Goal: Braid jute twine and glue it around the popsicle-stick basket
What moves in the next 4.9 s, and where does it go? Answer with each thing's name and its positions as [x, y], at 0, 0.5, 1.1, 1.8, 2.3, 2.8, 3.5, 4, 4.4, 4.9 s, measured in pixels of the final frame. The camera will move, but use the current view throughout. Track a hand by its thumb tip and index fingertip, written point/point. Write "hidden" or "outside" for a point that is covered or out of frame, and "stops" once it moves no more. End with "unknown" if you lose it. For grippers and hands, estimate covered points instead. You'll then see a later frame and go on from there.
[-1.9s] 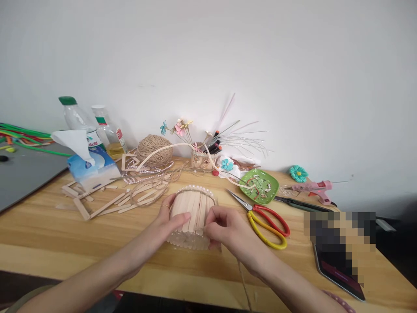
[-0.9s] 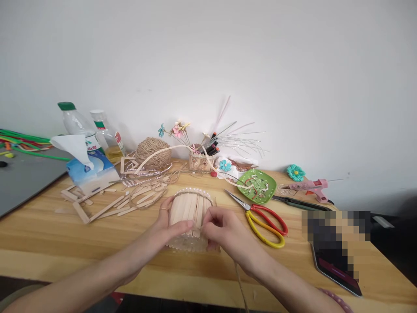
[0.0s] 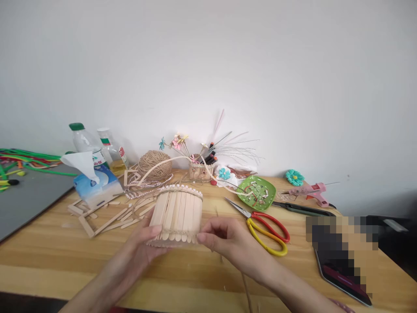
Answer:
popsicle-stick basket with pearl trim: [177, 215] [172, 212] [171, 211] [174, 213] [192, 217] [205, 205] [208, 200] [228, 215] [232, 216] [203, 195]
braided jute twine: [179, 233] [172, 234] [170, 241] [173, 245] [185, 254] [195, 234] [190, 226] [202, 240] [204, 240] [190, 221]
left hand: [163, 219]/[164, 200] [145, 215]/[168, 199] [133, 212]/[171, 195] [142, 217]/[170, 194] [161, 216]/[180, 202] [161, 198]/[157, 195] [186, 222]/[171, 186] [194, 240]/[181, 196] [218, 253]/[184, 195] [210, 223]/[174, 189]
right hand: [194, 235]/[203, 247] [201, 232]/[209, 240] [205, 244]/[214, 228] [210, 245]/[208, 215] [227, 264]/[197, 230] [238, 247]/[206, 201] [226, 241]/[210, 197] [227, 245]/[217, 209] [231, 243]/[221, 206] [219, 230]/[209, 202]

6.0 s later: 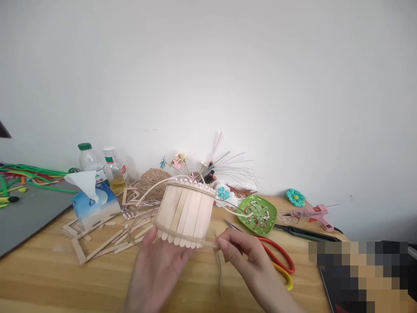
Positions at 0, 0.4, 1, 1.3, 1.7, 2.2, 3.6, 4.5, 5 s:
popsicle-stick basket with pearl trim: [186, 213] [183, 217] [176, 226] [174, 218] [172, 214] [165, 208] [170, 219] [170, 210] [172, 213]
braided jute twine: [184, 237] [183, 246] [175, 263] [180, 245] [180, 234] [171, 233] [177, 243] [166, 239] [169, 242]
left hand: [161, 221]/[175, 201] [154, 227]/[175, 209] [161, 234]/[179, 224] [151, 228]/[174, 211] [147, 232]/[158, 204] [142, 230]/[153, 205] [141, 232]/[160, 206] [170, 235]/[143, 210] [184, 242]/[134, 217]
right hand: [215, 237]/[221, 260] [212, 248]/[215, 261] [214, 246]/[217, 255] [222, 246]/[230, 259] [239, 222]/[243, 235] [233, 234]/[242, 250] [223, 231]/[233, 242] [234, 225]/[232, 216] [199, 245]/[204, 265]

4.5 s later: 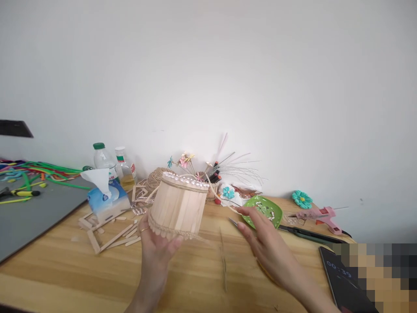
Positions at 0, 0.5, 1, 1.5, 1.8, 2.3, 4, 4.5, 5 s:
popsicle-stick basket with pearl trim: [179, 206] [180, 209] [188, 210] [191, 212] [189, 212] [179, 214] hidden hidden [194, 242]
braided jute twine: [175, 232] [178, 234] [185, 232] [187, 234] [187, 235] [179, 241] [203, 281] [203, 282] [162, 258]
left hand: [179, 228]/[153, 205] [192, 236]/[146, 211] [197, 238]/[158, 209] [184, 231]/[172, 209] [170, 224]/[174, 205] [147, 221]/[173, 203] unknown
right hand: [239, 222]/[237, 214] [206, 238]/[211, 257] [210, 237]/[218, 259] [207, 239]/[216, 261] [209, 238]/[220, 261] [210, 238]/[221, 258] [207, 266]/[208, 265] [204, 269]/[204, 271] [243, 221]/[227, 213]

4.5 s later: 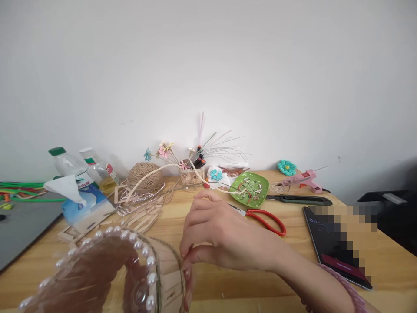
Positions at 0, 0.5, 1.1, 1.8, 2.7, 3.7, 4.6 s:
popsicle-stick basket with pearl trim: hidden [175, 233] [188, 230] [185, 220] [178, 228] [178, 228] [183, 226]
braided jute twine: [182, 274] [142, 257] [185, 231] [181, 233] [181, 218] [190, 220] [187, 224]
right hand: [182, 260]/[183, 262] [223, 201]/[209, 196] [195, 244]/[183, 244] [186, 240]/[186, 243] [184, 234]/[189, 235] [186, 236]/[189, 241] [197, 234]/[190, 236]

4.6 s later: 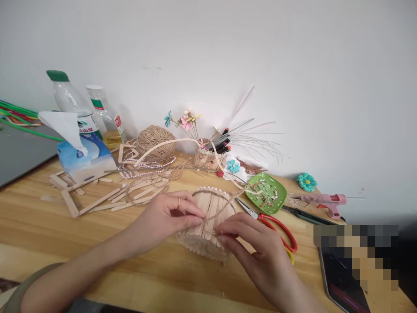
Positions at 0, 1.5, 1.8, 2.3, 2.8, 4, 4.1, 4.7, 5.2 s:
popsicle-stick basket with pearl trim: [208, 223] [212, 216] [213, 215] [210, 215] [211, 214] [213, 227] [210, 227] [199, 235] [194, 230]
braided jute twine: [210, 219] [178, 191] [178, 192] [178, 192] [172, 204] [221, 190] [219, 189] [205, 237] [210, 231]
left hand: [201, 218]/[206, 220] [209, 230]/[216, 201] [208, 231]/[215, 202] [206, 217]/[215, 198] [187, 185]/[180, 217] [219, 195]/[218, 201] [217, 195]/[215, 200] [233, 222]/[232, 227] [240, 204]/[232, 209]
right hand: [223, 236]/[214, 236] [233, 230]/[217, 232] [233, 233]/[219, 235] [215, 244]/[213, 233] [224, 238]/[218, 235] [227, 228]/[212, 230] [227, 225]/[213, 228] [221, 228]/[214, 234] [229, 222]/[216, 222]

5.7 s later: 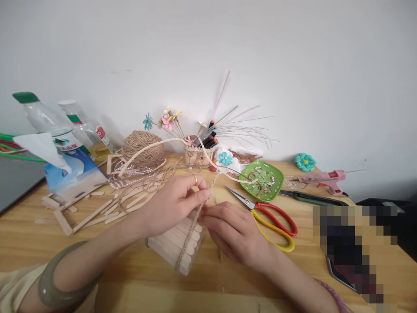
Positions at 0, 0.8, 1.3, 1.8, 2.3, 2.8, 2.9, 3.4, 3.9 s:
popsicle-stick basket with pearl trim: [177, 241] [186, 241] [181, 230] [189, 226] [215, 217] [239, 209] [240, 210] [249, 219] [249, 219]
braided jute twine: [191, 231] [189, 233] [206, 223] [228, 213] [202, 257] stops
pink hot glue gun: [327, 178] [327, 178] [327, 178] [327, 178] [334, 183] [394, 195] outside [349, 207] [385, 185]
clear plastic scrap with glue drips: [296, 183] [296, 183] [296, 183] [296, 183] [296, 183] [288, 179] [286, 177] [265, 208] [283, 172]
left hand: [210, 190]/[204, 202] [205, 189]/[204, 204] [160, 208]/[163, 234] [203, 227]/[205, 192] unknown
right hand: [210, 225]/[198, 221] [212, 225]/[200, 218] [215, 227]/[207, 222] [239, 200]/[231, 195] [341, 194]/[351, 184] unknown

